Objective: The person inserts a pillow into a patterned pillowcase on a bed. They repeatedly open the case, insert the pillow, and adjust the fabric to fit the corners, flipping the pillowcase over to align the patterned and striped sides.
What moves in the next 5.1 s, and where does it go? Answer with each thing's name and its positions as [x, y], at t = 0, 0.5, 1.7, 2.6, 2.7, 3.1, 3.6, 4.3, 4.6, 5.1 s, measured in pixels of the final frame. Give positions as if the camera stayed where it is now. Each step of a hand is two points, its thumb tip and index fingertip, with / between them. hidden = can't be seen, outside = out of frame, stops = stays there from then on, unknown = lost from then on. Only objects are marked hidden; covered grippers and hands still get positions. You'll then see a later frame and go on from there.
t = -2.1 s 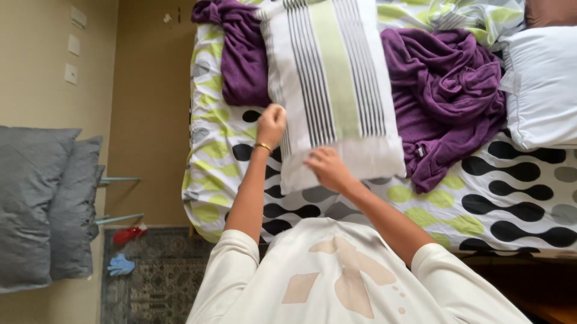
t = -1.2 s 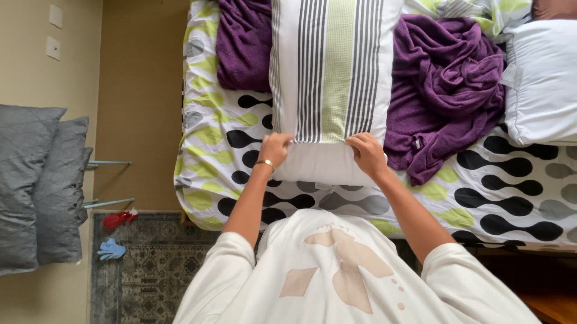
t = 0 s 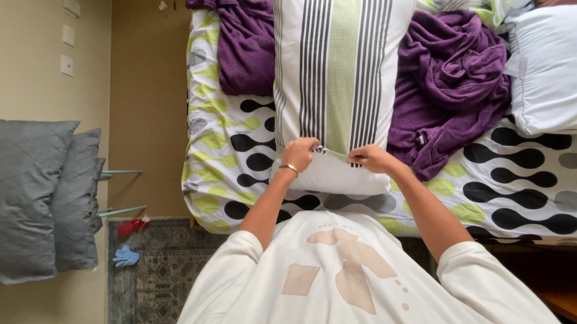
white pillow in striped and patterned pillowcase: [338, 86] [338, 86] [340, 88] [347, 96] [346, 95] [337, 97] [337, 97] [317, 74] [304, 74] [305, 73]
left hand: [307, 150]/[317, 146] [307, 152]/[317, 152] [306, 172]/[315, 171] [306, 165]/[313, 166] [303, 175]/[310, 173] [303, 190]/[300, 192] [276, 149]/[265, 150] [332, 92]/[326, 100] [323, 104]/[315, 112] [309, 118]/[311, 110]
right hand: [353, 160]/[348, 160] [352, 166]/[346, 167] [348, 164]/[344, 165] [341, 184]/[339, 187] [346, 178]/[341, 181] [351, 184]/[352, 184] [365, 164]/[370, 158] [356, 118]/[359, 104] [324, 130]/[329, 110] [335, 122]/[331, 117]

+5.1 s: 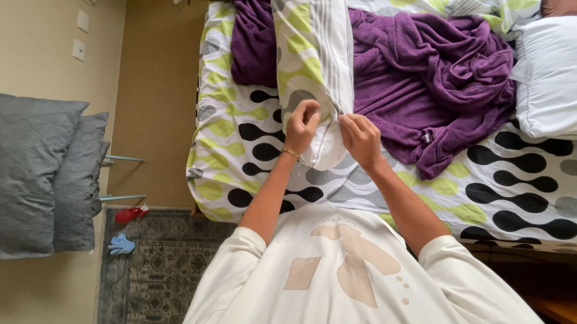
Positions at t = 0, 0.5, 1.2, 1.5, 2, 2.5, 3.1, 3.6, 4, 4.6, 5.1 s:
white pillow in striped and patterned pillowcase: [316, 72] [314, 73] [327, 87] [326, 93] [331, 97] [330, 96] [330, 100] [330, 100] [333, 101] [339, 99] [311, 97]
left hand: [317, 116]/[319, 108] [318, 118]/[320, 114] [317, 148]/[324, 143] [318, 160]/[324, 158] [324, 177]/[331, 177] [331, 195]/[335, 195] [325, 205]/[332, 203] [325, 198]/[329, 197] [331, 212]/[336, 210] [357, 207]/[359, 208] [376, 195]/[379, 194]
right hand: [342, 121]/[339, 116] [340, 120]/[338, 120] [346, 151]/[340, 149] [350, 159]/[347, 160] [356, 170]/[352, 169] [354, 180]/[351, 184] [350, 207]/[353, 211] [346, 200]/[348, 207] [349, 193]/[347, 198] [323, 120]/[375, 100] [350, 103]/[359, 89]

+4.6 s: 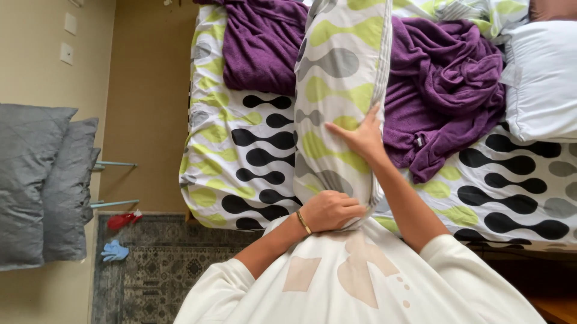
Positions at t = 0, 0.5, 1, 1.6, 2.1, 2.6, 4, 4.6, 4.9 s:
white pillow in striped and patterned pillowcase: [341, 103] [313, 101] [310, 76] [306, 81] [312, 85] [306, 90] [319, 104] [323, 103] [325, 101]
left hand: [358, 211]/[360, 213] [377, 200]/[380, 199] [291, 150]/[287, 139] [287, 133]/[286, 133] [292, 149]/[295, 149] [305, 174]/[309, 175] [298, 191]/[301, 189] [286, 174]/[282, 173] [274, 144]/[269, 153]
right hand: [324, 124]/[376, 105] [351, 108]/[360, 94] [351, 137]/[351, 121] [339, 155]/[334, 152] [342, 152]/[336, 151] [348, 144]/[343, 144] [342, 173]/[335, 170] [339, 175]/[337, 175] [350, 141]/[376, 126]

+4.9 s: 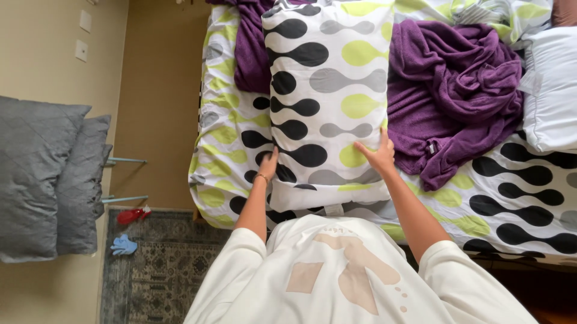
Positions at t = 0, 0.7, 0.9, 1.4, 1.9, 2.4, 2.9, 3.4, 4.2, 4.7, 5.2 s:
white pillow in striped and patterned pillowcase: [329, 102] [345, 92] [343, 92] [341, 96] [341, 100] [348, 106] [353, 115] [359, 114] [326, 107] [301, 96] [303, 95]
left hand: [278, 145]/[273, 153] [358, 124]/[347, 135] [346, 122]/[345, 131] [326, 144]/[328, 123] [321, 149]/[324, 147] [310, 168]/[317, 168] [307, 201]/[313, 202] [307, 212]/[313, 213] [359, 187]/[367, 187] [315, 173]/[318, 163] [306, 164]/[309, 155]
right hand: [354, 142]/[381, 126] [371, 126]/[377, 111] [347, 153]/[353, 134] [343, 151]/[347, 140] [353, 162]/[342, 164] [346, 177]/[343, 187] [343, 191]/[341, 199] [349, 186]/[343, 186] [366, 84]/[374, 72] [339, 175]/[334, 161] [337, 163]/[334, 149]

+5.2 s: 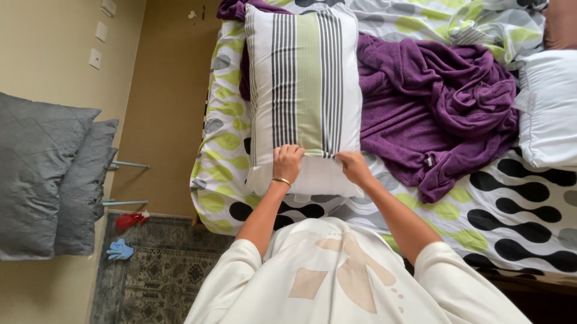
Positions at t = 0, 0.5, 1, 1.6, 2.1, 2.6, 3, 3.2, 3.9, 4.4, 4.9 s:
white pillow in striped and patterned pillowcase: [305, 101] [306, 100] [306, 103] [309, 106] [308, 112] [311, 109] [308, 106] [309, 105] [312, 108] stops
left hand: [305, 169]/[308, 160] [297, 169]/[302, 166] [295, 186]/[302, 189] [296, 183]/[304, 183] [296, 183]/[306, 182] [305, 184]/[303, 183] [289, 176]/[288, 172] [288, 173]/[287, 171] [295, 182]/[298, 181] [294, 180]/[296, 184] [294, 187]/[295, 189]
right hand: [336, 169]/[333, 155] [334, 174]/[329, 169] [339, 184]/[336, 182] [340, 191]/[334, 191] [340, 196]/[333, 193] [343, 177]/[339, 177] [326, 191]/[333, 169] [337, 179]/[332, 171] [339, 175]/[336, 170] [337, 178]/[336, 179] [335, 191]/[341, 189]

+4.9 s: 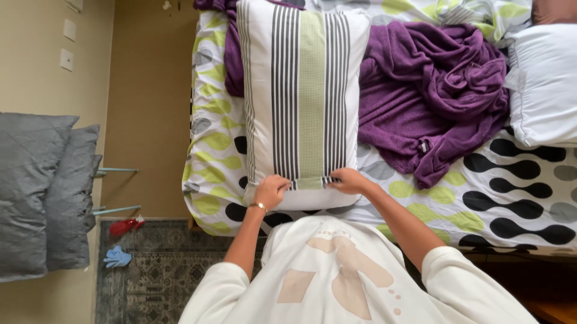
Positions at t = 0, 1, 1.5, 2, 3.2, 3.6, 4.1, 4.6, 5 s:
white pillow in striped and patterned pillowcase: [302, 106] [307, 93] [308, 86] [310, 102] [301, 83] [299, 90] [300, 94] [301, 101] [297, 104]
left hand: [286, 185]/[288, 188] [257, 93]/[252, 97] [250, 94]/[252, 95] [249, 107]/[251, 109] [334, 127]/[320, 123] [307, 169]/[309, 150] [296, 163]/[296, 160] [304, 168]/[305, 168] [293, 172]/[296, 172]
right hand: [329, 186]/[335, 183] [356, 77]/[361, 81] [358, 85]/[359, 89] [356, 107]/[358, 109] [335, 132]/[333, 117] [327, 175]/[329, 147] [331, 168]/[330, 161] [341, 170]/[338, 167] [335, 169]/[329, 166]

